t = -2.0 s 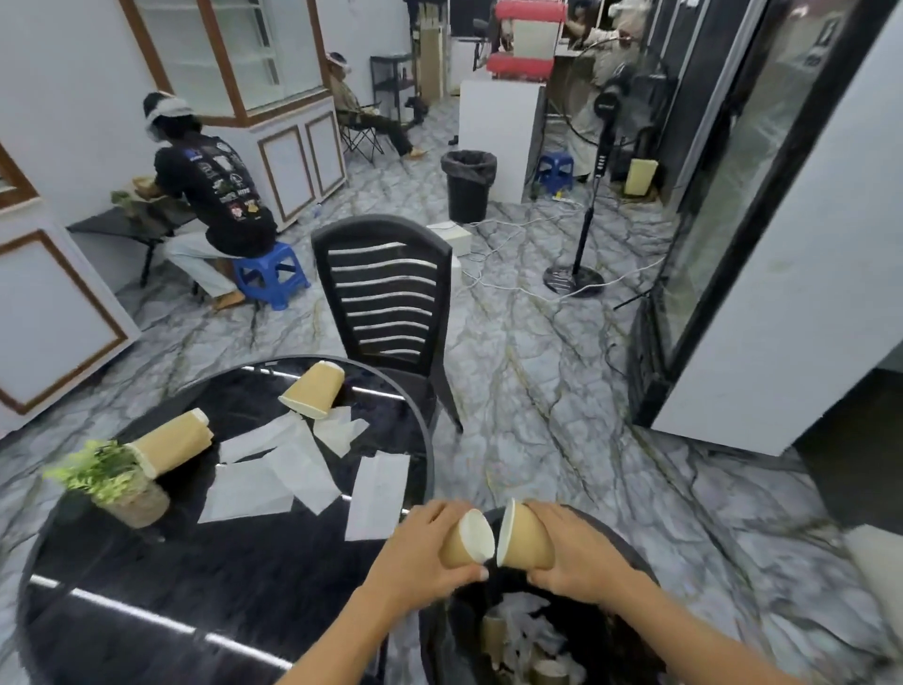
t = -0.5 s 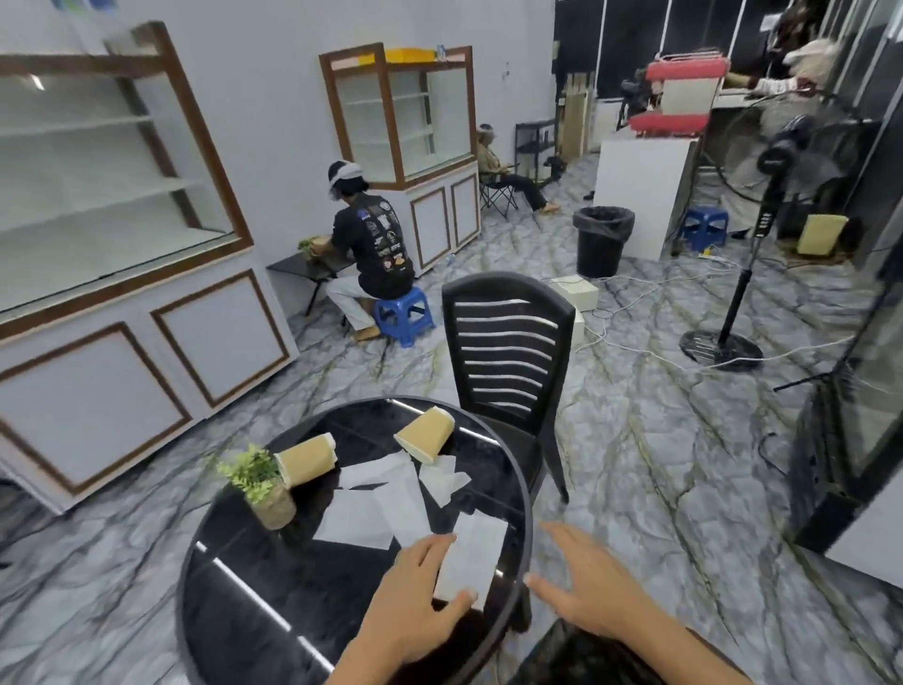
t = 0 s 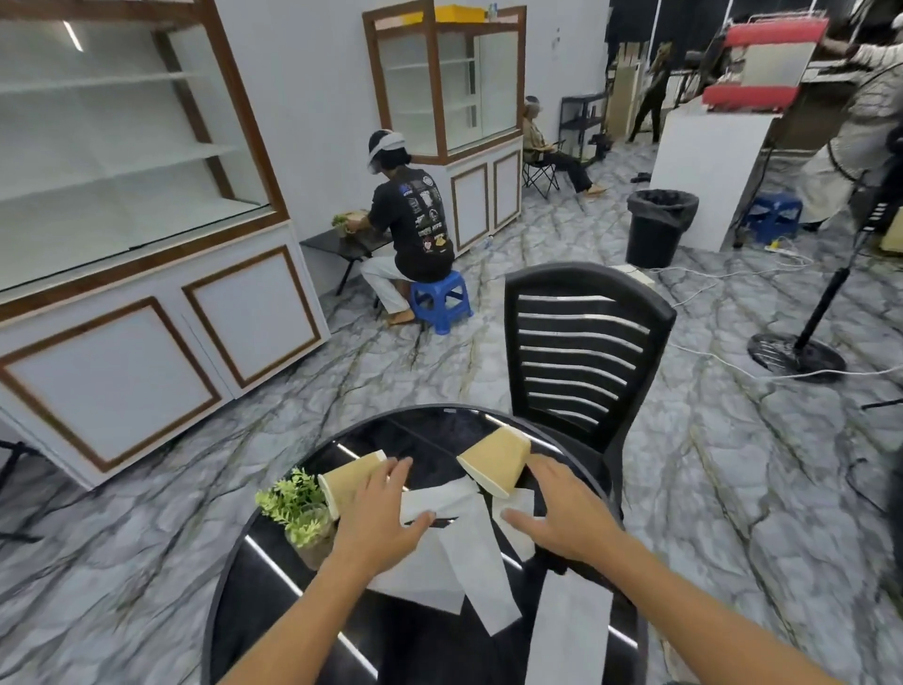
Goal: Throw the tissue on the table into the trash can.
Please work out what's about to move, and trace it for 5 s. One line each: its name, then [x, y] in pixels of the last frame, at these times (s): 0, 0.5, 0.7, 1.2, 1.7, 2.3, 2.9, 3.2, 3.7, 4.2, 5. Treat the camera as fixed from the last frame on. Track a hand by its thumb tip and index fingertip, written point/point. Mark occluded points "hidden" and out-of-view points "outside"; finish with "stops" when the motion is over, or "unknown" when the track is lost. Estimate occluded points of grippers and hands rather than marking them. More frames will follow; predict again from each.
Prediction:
brown paper cup: [350, 482] [335, 480] [336, 483] [365, 472] [501, 504] [786, 682] hidden hidden hidden hidden hidden
brown paper cup: [495, 460] [490, 454] [488, 454] [495, 457] [589, 505] outside outside hidden hidden hidden hidden
left hand: [432, 506]/[406, 453] [405, 483]/[385, 436] [392, 484]/[386, 440] [408, 476]/[405, 434] [518, 515]/[509, 461] outside/[768, 625] outside outside outside outside/[697, 652] [511, 643]/[493, 586]
right hand: [503, 508]/[524, 450] [477, 470]/[506, 419] [473, 476]/[504, 422] [484, 481]/[513, 426] [576, 535]/[614, 465] outside outside outside outside outside/[814, 673] [552, 658]/[581, 582]

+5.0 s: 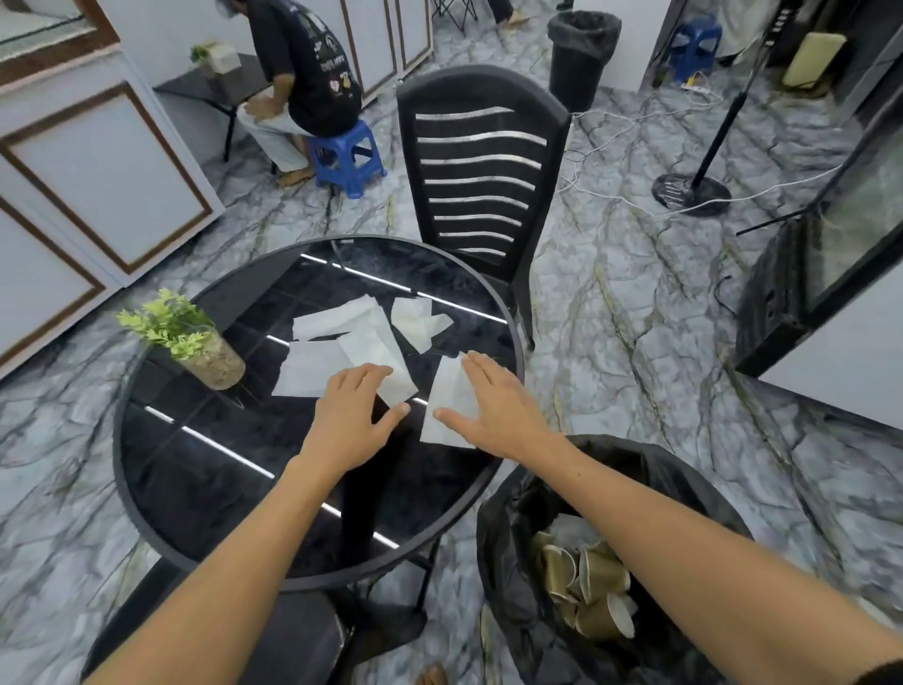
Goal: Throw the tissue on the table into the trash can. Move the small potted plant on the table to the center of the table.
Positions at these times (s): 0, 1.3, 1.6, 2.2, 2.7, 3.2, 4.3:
large bunch of white tissues: [343, 353] [334, 342] [346, 357] [592, 437] [617, 573] [648, 608] hidden
small bunch of white tissues: [450, 400] [394, 310] [419, 325] [637, 432] [682, 609] [664, 589] hidden
left hand: [405, 406]/[388, 369] [362, 342]/[347, 307] [366, 355]/[360, 327] [608, 444]/[598, 411] [648, 589]/[625, 531] [611, 479]/[581, 411] [236, 467]/[197, 423]
right hand: [438, 408]/[466, 354] [402, 329]/[406, 324] [428, 341]/[432, 339] [639, 455]/[637, 438] [668, 571]/[677, 534] [614, 471]/[632, 424] [248, 381]/[275, 323]

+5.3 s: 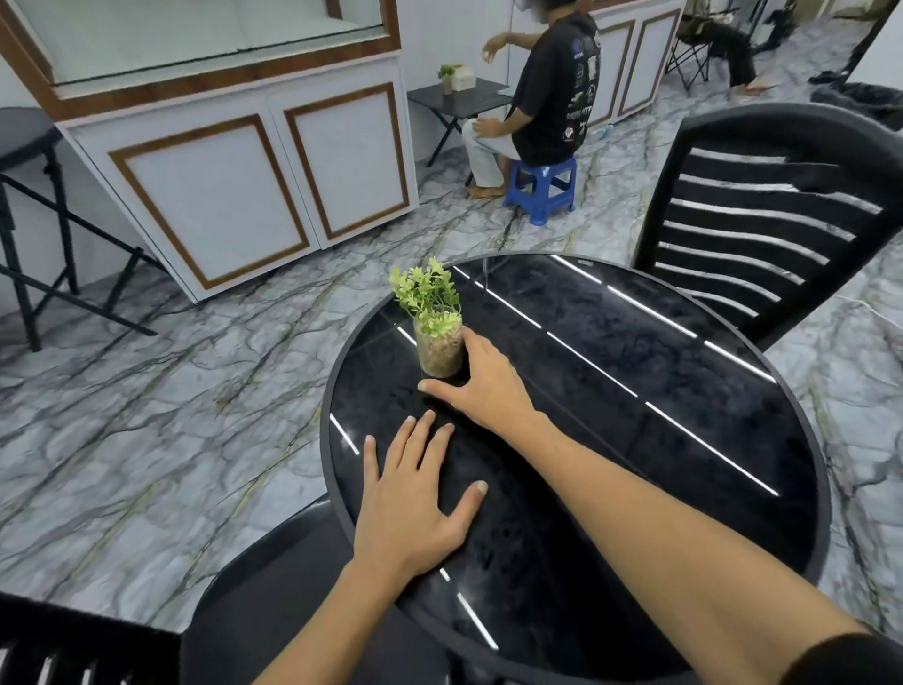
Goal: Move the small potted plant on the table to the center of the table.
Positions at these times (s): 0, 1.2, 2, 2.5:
small potted plant: [433, 322] [505, 323] [553, 343] [550, 347]
right hand: [420, 383]/[453, 337] [494, 370]/[521, 349] [540, 388]/[566, 364] [535, 404]/[573, 356]

